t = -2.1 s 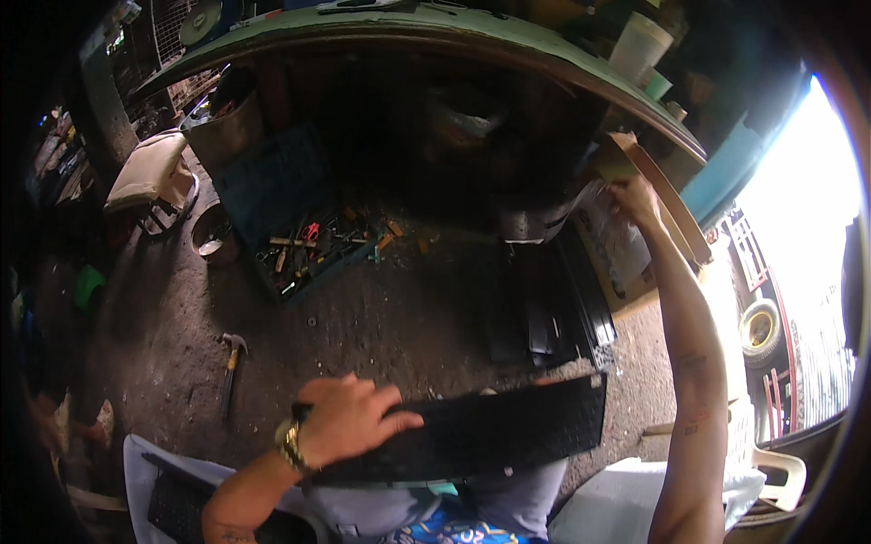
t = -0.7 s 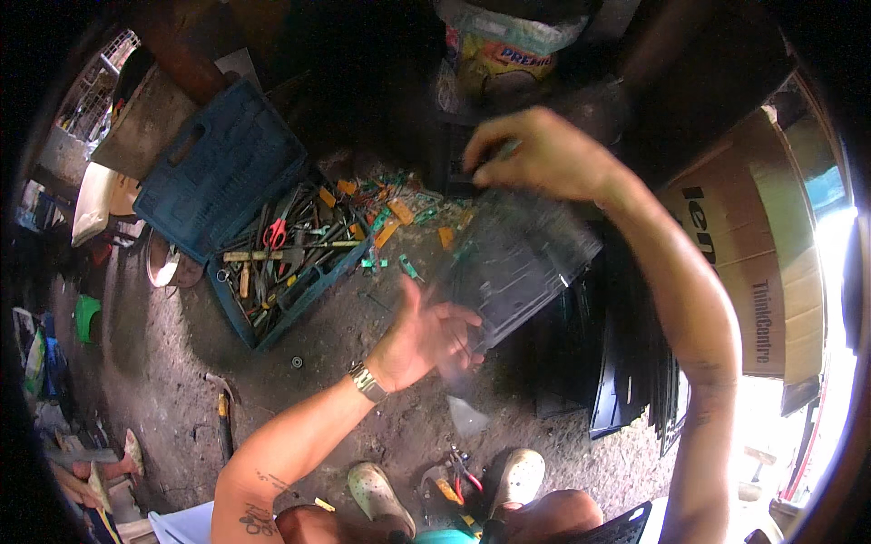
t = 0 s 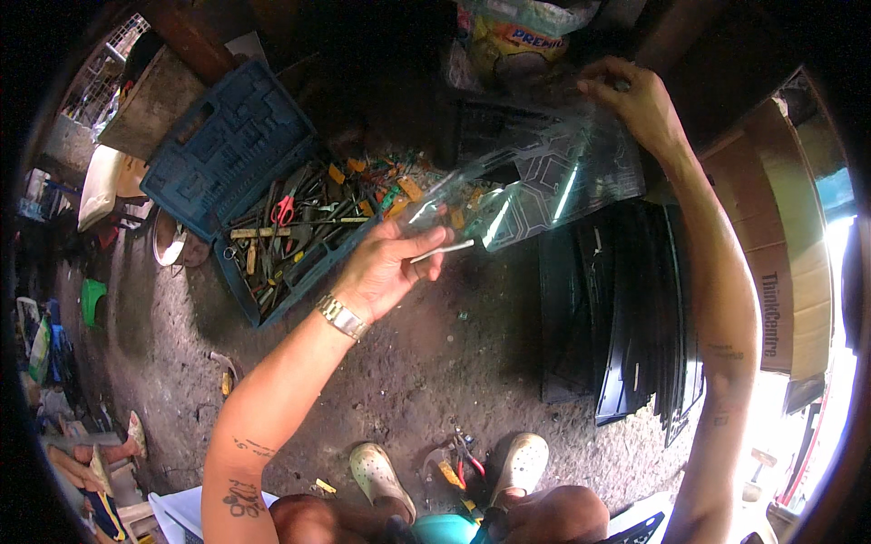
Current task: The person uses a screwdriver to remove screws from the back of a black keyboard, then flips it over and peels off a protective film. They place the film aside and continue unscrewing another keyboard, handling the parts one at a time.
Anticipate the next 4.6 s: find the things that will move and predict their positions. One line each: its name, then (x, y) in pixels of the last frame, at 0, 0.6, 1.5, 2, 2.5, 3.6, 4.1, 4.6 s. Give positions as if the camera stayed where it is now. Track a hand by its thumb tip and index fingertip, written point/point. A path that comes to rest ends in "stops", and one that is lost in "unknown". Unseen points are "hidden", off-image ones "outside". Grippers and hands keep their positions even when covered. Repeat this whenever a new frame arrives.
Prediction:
clear keyboard membrane film: (538, 174) (545, 205) (579, 163) (623, 118) (637, 122) (664, 127) (682, 199) (716, 222)
red-handled screwdriver: (616, 84) (623, 121) hidden hidden hidden hidden hidden hidden
left hand: (438, 236)/(440, 207) (432, 262)/(419, 292) (406, 215)/(388, 182) (525, 60)/(486, 8) (576, 60)/(553, 31) (563, 157)/(574, 161) (581, 234)/(564, 195) (459, 304)/(446, 291)
right hand: (581, 82)/(583, 67) (588, 114)/(589, 102) (530, 87)/(527, 69) (636, 37)/(634, 27) (680, 54)/(686, 48) (679, 70)/(662, 31) (701, 131)/(694, 103) (750, 170)/(737, 139)

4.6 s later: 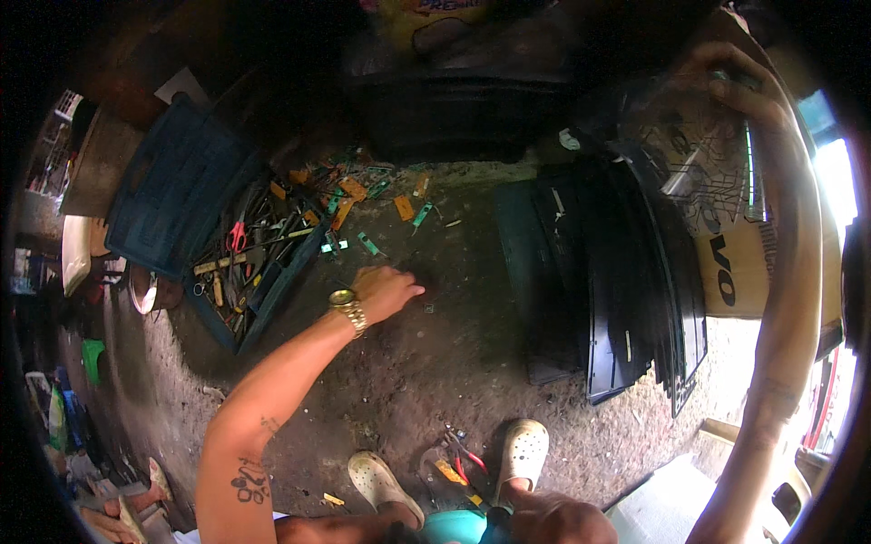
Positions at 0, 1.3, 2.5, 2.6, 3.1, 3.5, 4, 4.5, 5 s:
clear keyboard membrane film: (687, 156) (582, 204) (475, 48) (475, 51) hidden hidden hidden hidden hidden
left hand: (420, 299)/(405, 287) (467, 160)/(472, 179) (383, 24)/outside (370, 59)/(358, 34) outside/(335, 523) outside outside outside outside
right hand: (715, 85)/(691, 53) (645, 158)/(627, 118) (564, 39)/(570, 44) (583, 69)/(572, 62) (602, 408)/(595, 386) (646, 531)/(641, 501) (635, 517)/(633, 501) (635, 518)/(633, 502) (625, 525)/(640, 484)

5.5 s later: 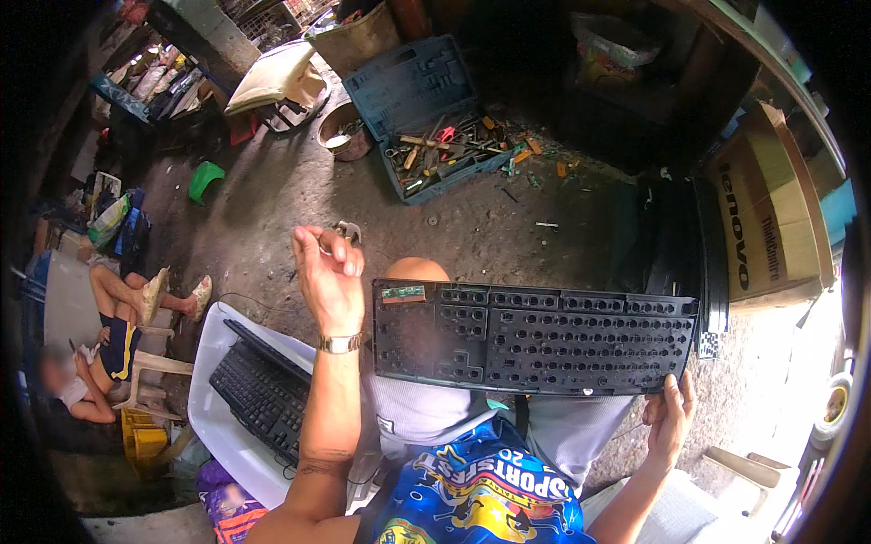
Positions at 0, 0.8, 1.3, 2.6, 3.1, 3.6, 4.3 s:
black perforated keyboard shell: (531, 340) (540, 340) (550, 337) (550, 337) (550, 337) (669, 239) (705, 277)
red-handled screwdriver: hidden hidden (729, 411) (619, 158) (700, 433) (699, 430) hidden
small green and orange circuit board: (403, 292) (412, 288) (429, 284) (355, 277) hidden hidden hidden
left hand: (295, 230)/(318, 229) (428, 298)/(414, 283) (374, 272)/(381, 269) (361, 293)/(361, 304) (433, 226)/(431, 213) (494, 78)/(479, 62) (420, 344)/(424, 315)
right hand: (668, 378)/(676, 362) (672, 385)/(673, 375) (722, 370)/(723, 350) (661, 12)/(655, 24) (723, 391)/(719, 384) (762, 388)/(748, 380) (644, 416)/(641, 416)

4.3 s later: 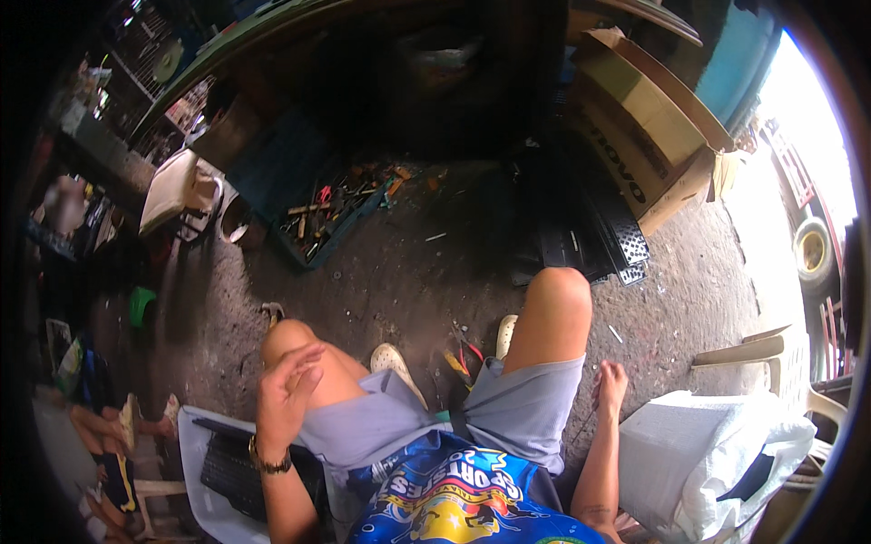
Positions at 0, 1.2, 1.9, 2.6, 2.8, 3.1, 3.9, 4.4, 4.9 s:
left hand: (323, 372)/(320, 349) (220, 422)/(221, 417) (326, 326)/(322, 312) unknown
right hand: (606, 363)/(604, 364) (476, 263)/(482, 247) (467, 345)/(475, 336) (464, 351)/(471, 339) (462, 349)/(468, 341) (461, 347)/(467, 339) (461, 343)/(464, 335) (455, 343)/(458, 335) (451, 329)/(452, 322)

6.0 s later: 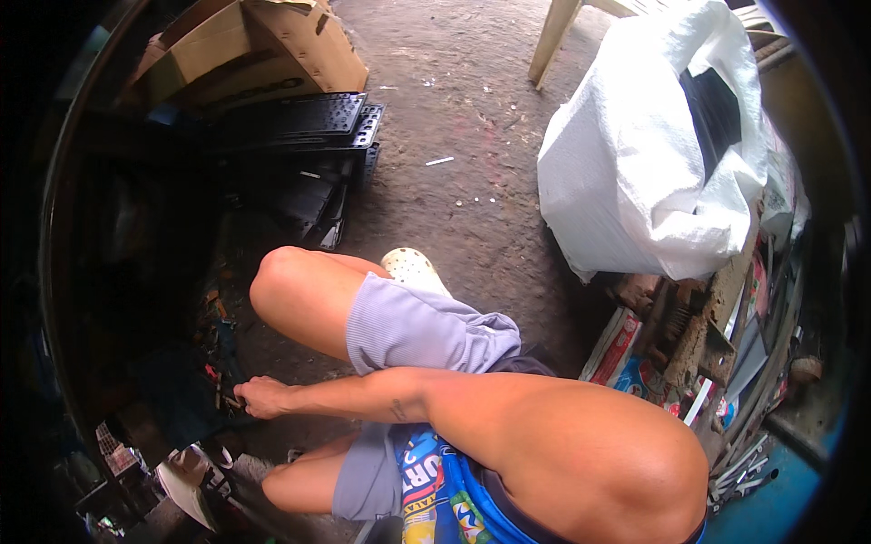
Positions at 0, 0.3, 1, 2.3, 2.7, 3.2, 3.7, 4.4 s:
red-handled screwdriver: hidden hidden (275, 178) (164, 350) (170, 352) (166, 339) (179, 326) (173, 333)
black keyboard with tape label: hidden hidden (213, 409) (292, 411) (265, 433) stops
left hand: (256, 475)/(245, 474) (247, 489)/(230, 490) (256, 480)/(220, 457) (345, 441)/(317, 410) (255, 377)/(223, 349) (232, 298)/(226, 295) (238, 298)/(231, 290) (231, 298)/(225, 291)
right hand: (251, 410)/(244, 402) (225, 435)/(216, 426) (239, 123)/(250, 123) (112, 315)/(137, 309) (120, 330)/(141, 322) (129, 327)/(144, 317) (178, 322)/(168, 298) (175, 328)/(159, 304)

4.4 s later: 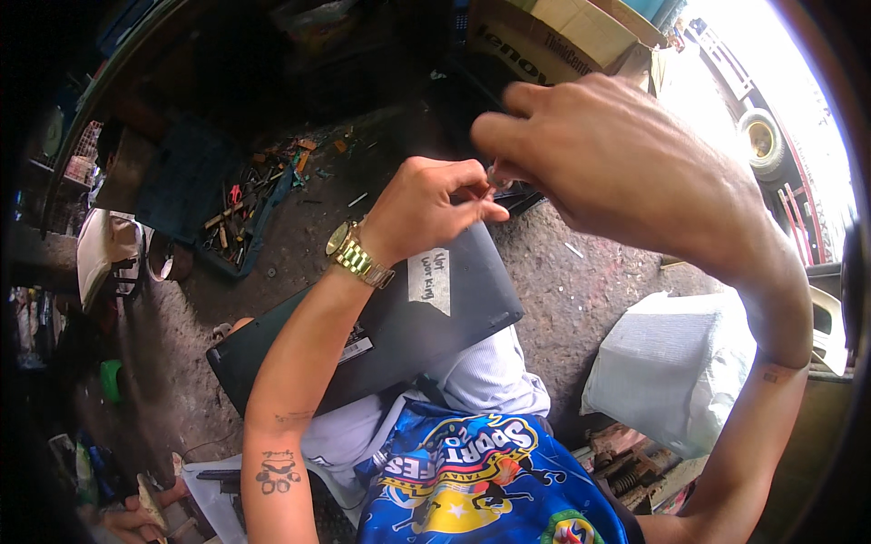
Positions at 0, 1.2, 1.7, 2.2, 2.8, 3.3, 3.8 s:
red-handled screwdriver: (495, 177) (514, 262) (509, 288) (512, 285) (537, 252) (584, 138) (500, 110)
left hand: (493, 203)/(488, 191) (500, 278)/(490, 270) (504, 280)/(500, 275) (511, 287)/(505, 266) (490, 258)/(494, 245) (257, 408)/(267, 400) (335, 437)/(331, 431)
right hand: (518, 182)/(523, 148) (526, 278)/(546, 251) (540, 327)/(554, 291) (551, 327)/(538, 284) (577, 276)/(568, 239) (626, 170)/(617, 148) (549, 162)/(522, 136)

